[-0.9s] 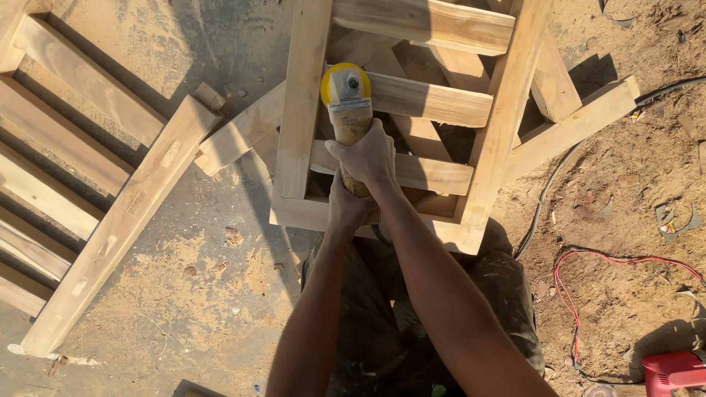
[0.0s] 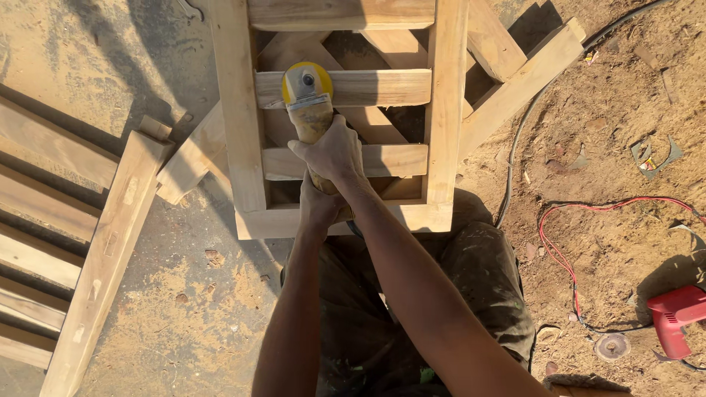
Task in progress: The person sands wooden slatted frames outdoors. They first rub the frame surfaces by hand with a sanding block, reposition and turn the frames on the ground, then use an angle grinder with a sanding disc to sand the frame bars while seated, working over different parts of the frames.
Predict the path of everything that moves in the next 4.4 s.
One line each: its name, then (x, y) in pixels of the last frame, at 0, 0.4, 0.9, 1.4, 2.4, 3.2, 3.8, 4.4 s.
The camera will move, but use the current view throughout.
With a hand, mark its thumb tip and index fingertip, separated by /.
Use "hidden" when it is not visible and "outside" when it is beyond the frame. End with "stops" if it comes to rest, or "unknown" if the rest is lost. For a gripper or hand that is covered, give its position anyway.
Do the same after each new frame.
yellow angle grinder with sanding disc: (313, 122) (397, 121) (399, 128) (402, 127) (327, 156) (335, 199) (379, 196) (349, 190)
left hand: (367, 186)/(335, 157) (426, 193)/(394, 161) (428, 198)/(399, 161) (428, 198)/(402, 161) (380, 216)/(344, 188) (391, 239)/(358, 218) (420, 250)/(389, 224) (399, 241)/(370, 211)
right hand: (290, 143)/(334, 123) (364, 134)/(399, 125) (366, 137)/(402, 130) (370, 134)/(405, 128) (305, 182)/(333, 153) (315, 224)/(341, 191) (354, 215)/(382, 194) (331, 210)/(363, 185)

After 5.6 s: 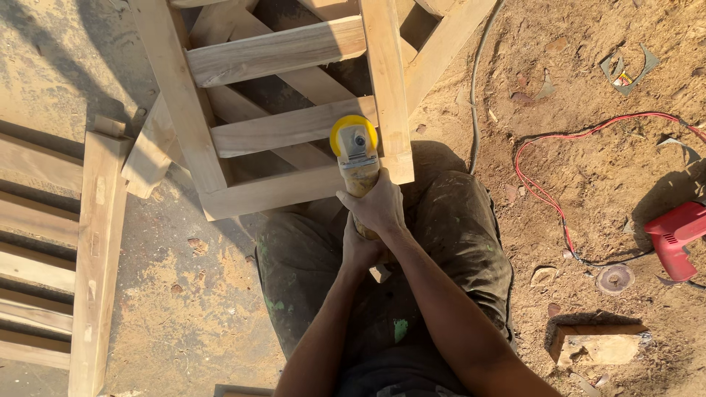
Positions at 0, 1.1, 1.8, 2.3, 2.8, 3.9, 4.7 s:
yellow angle grinder with sanding disc: (361, 176) (361, 116) outside (258, 2) outside (314, 67) (267, 132)
left hand: (402, 230)/(373, 199) (401, 182)/(370, 162) (276, 51)/(252, 54) (322, 67)/(294, 61) (337, 67)/(308, 56) (375, 121)/(345, 104) (337, 128)/(318, 126)
right hand: (337, 191)/(369, 173) (337, 140)/(366, 121) (191, 33)/(228, 3) (233, 30)/(274, 9) (248, 22)/(287, 0) (293, 99)/(315, 64) (263, 164)/(255, 121)

